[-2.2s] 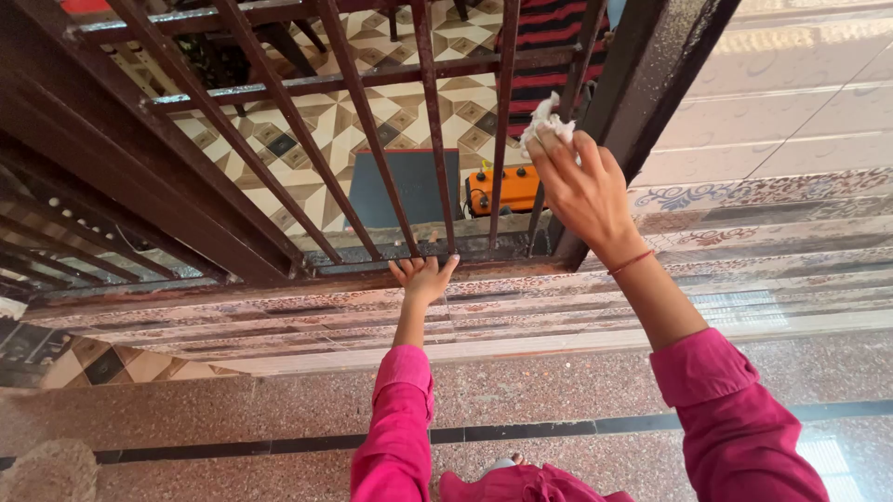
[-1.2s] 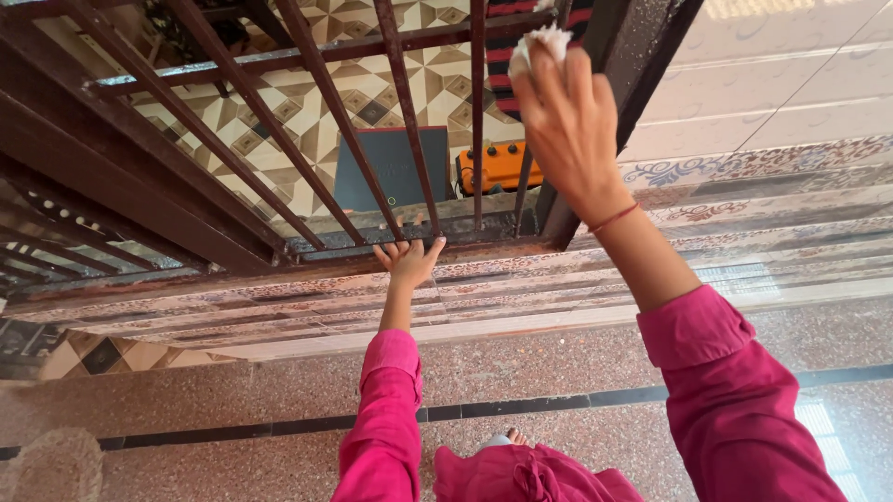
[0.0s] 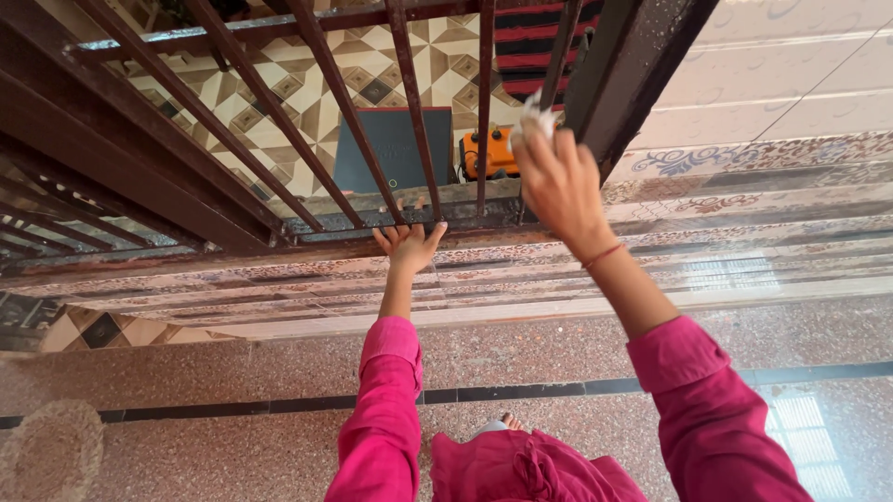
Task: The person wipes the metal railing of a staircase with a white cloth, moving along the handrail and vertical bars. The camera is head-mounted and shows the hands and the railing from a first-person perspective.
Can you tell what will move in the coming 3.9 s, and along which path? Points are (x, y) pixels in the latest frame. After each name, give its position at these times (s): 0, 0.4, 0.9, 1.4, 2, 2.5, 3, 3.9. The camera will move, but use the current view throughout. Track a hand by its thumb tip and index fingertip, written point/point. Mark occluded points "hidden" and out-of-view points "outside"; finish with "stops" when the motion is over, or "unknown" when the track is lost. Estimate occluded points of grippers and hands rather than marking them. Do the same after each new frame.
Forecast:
white cloth: (534, 116) (523, 195) (549, 30) (533, 151) (522, 214) (608, 19) (594, 15) (569, 9)
left hand: (443, 225)/(419, 219) (450, 225)/(424, 206) (445, 222)/(422, 201) (447, 225)/(423, 200) (446, 225)/(426, 232) (446, 227)/(422, 201) (445, 227)/(426, 203) (445, 227)/(428, 230)
right hand: (532, 149)/(522, 134) (528, 223)/(521, 208) (573, 61)/(548, 32) (535, 177)/(524, 159) (524, 233)/(513, 219) (586, 52)/(567, 23) (585, 12)/outside (571, 41)/outside

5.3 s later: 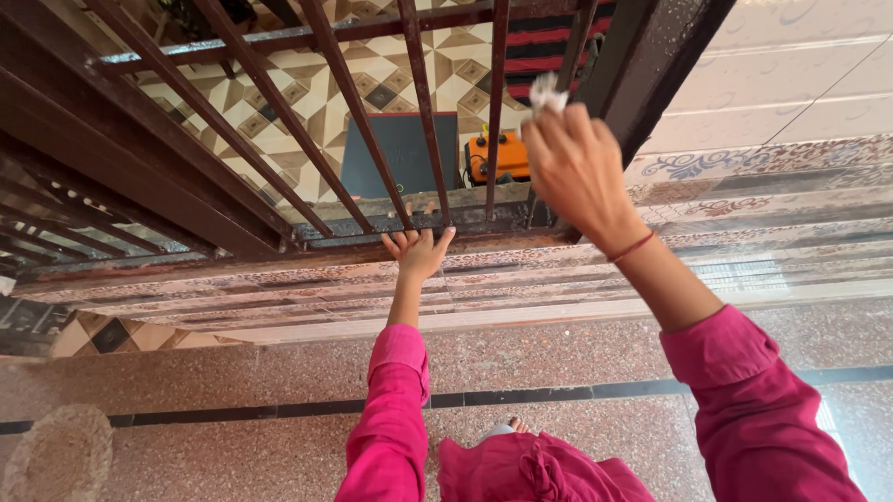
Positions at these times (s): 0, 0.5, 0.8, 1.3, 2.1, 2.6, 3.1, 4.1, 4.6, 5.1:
white cloth: (547, 95) (544, 110) (531, 176) (537, 238) (518, 211) (512, 209) (516, 204) (477, 247) (465, 221) (484, 264)
left hand: (451, 231)/(433, 235) (450, 232)/(431, 223) (453, 231)/(432, 207) (452, 231)/(431, 206) (451, 232)/(430, 218) (447, 230)/(426, 203) stops
right hand: (542, 129)/(534, 113) (544, 144)/(530, 118) (543, 207)/(521, 185) (533, 250)/(525, 239) (515, 231)/(502, 211) (506, 224)/(496, 210) (502, 217)/(493, 208) (460, 252)/(447, 236) (464, 243)/(448, 219) (498, 266)/(485, 268)

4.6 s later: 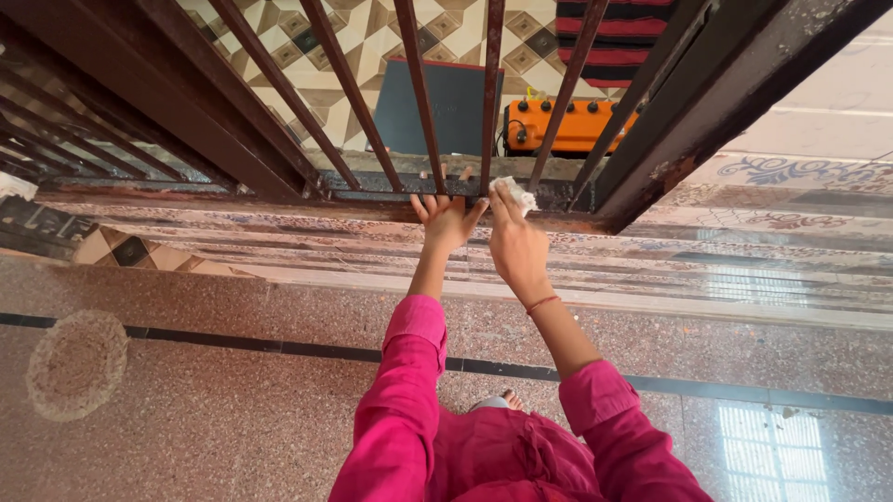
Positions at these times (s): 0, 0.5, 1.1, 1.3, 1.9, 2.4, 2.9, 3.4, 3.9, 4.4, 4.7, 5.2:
white cloth: (513, 194) (526, 243) (535, 266) (505, 278) (499, 198) (515, 186) (485, 217) (471, 189) (481, 208) (467, 180) (467, 188) (469, 190)
left hand: (486, 199)/(469, 170) (486, 199)/(469, 171) (501, 260)/(500, 238) (506, 295)/(497, 276) (497, 210)/(495, 195) (508, 201)/(512, 184) (472, 228)/(470, 217) (470, 212)/(463, 184) (461, 224)/(463, 206) (460, 195)/(464, 171) (455, 210)/(462, 184) (457, 216)/(464, 185)
right hand: (508, 217)/(496, 189) (541, 246)/(526, 247) (544, 273)/(543, 267) (515, 286)/(518, 280) (624, 28)/outside (629, 22)/(648, 5) (639, 21)/(652, 6) (639, 24)/(652, 5) (643, 19)/outside (648, 19)/outside stops

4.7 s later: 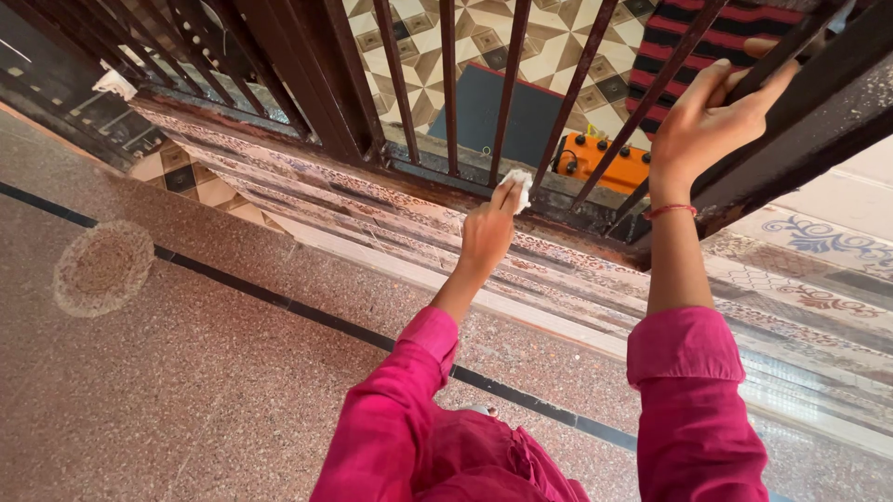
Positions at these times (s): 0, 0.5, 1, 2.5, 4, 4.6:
white cloth: (518, 187) (518, 190) (462, 169) (478, 173) (431, 158) (429, 157)
left hand: (500, 205)/(514, 182) (500, 211)/(515, 184) (449, 185)/(451, 157) (460, 198)/(478, 160) (418, 188)/(430, 153) (413, 183)/(429, 145)
right hand: (732, 61)/(752, 42) (737, 61)/(754, 44) (737, 63)/(767, 39) (739, 61)/(760, 42) (722, 54)/(735, 40) (728, 53)/(721, 80)

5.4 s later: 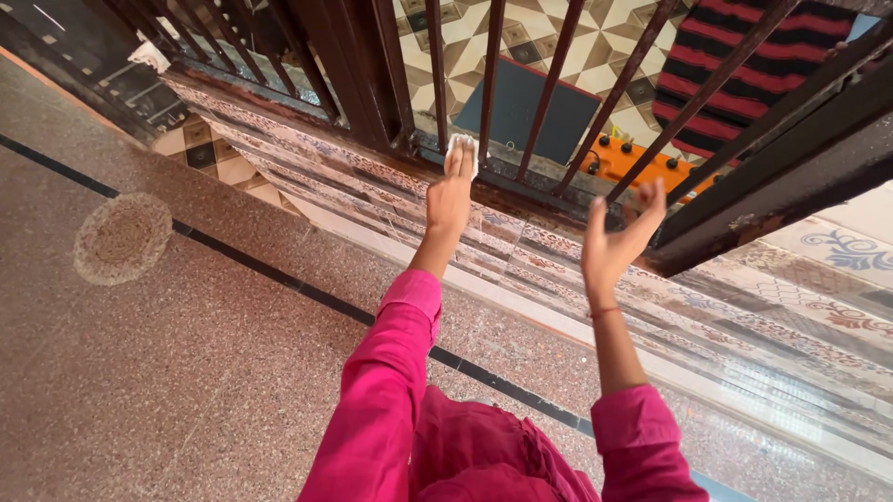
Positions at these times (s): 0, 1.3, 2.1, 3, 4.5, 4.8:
white cloth: (463, 153) (468, 153) (422, 125) (433, 142) (458, 172) (504, 194)
left hand: (445, 181)/(465, 139) (460, 182)/(469, 139) (424, 147)/(419, 121) (416, 170)/(429, 133) (471, 171)/(474, 171) (513, 199)/(520, 196)
right hand: (600, 199)/(653, 178) (667, 104)/(647, 125) (676, 108)/(657, 129) (670, 105)/(655, 122) (665, 109)/(648, 121) (662, 106)/(646, 121)

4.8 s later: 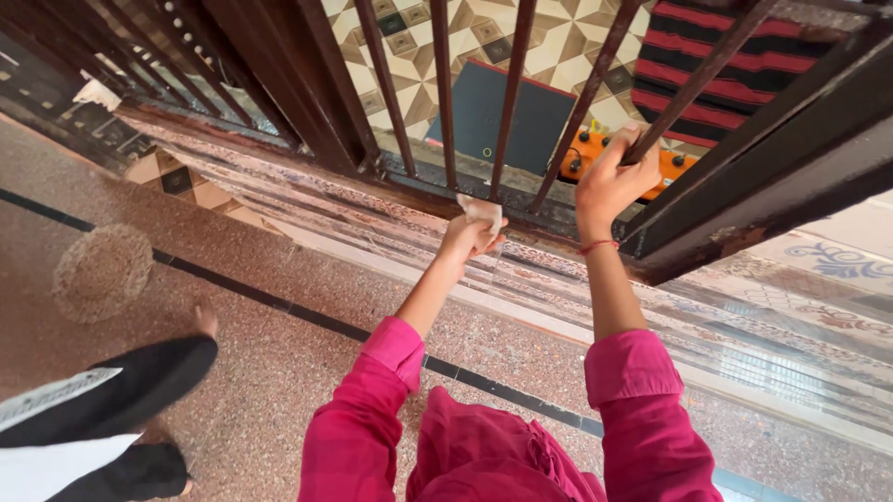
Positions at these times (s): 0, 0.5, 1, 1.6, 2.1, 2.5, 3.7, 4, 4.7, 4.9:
white cloth: (481, 215) (521, 267) (537, 237) (628, 258) outside outside (710, 78) (723, 56) (648, 134) (617, 178)
left hand: (491, 219)/(498, 215) (512, 273)/(516, 285) (537, 249)/(524, 241) (614, 234)/(622, 178) (610, 72)/(639, 24) (616, 76)/(626, 26) (624, 69)/(629, 22) (625, 72)/(630, 25) (625, 66)/(637, 17) (631, 65)/(646, 13)
right hand: (634, 125)/(619, 139) (639, 127)/(624, 142) (605, 184)/(622, 174) (628, 247)/(639, 247) (882, 69)/outside outside (697, 92)/(757, 76) (731, 62)/(764, 47) (649, 130)/(667, 118) (616, 182)/(623, 175)

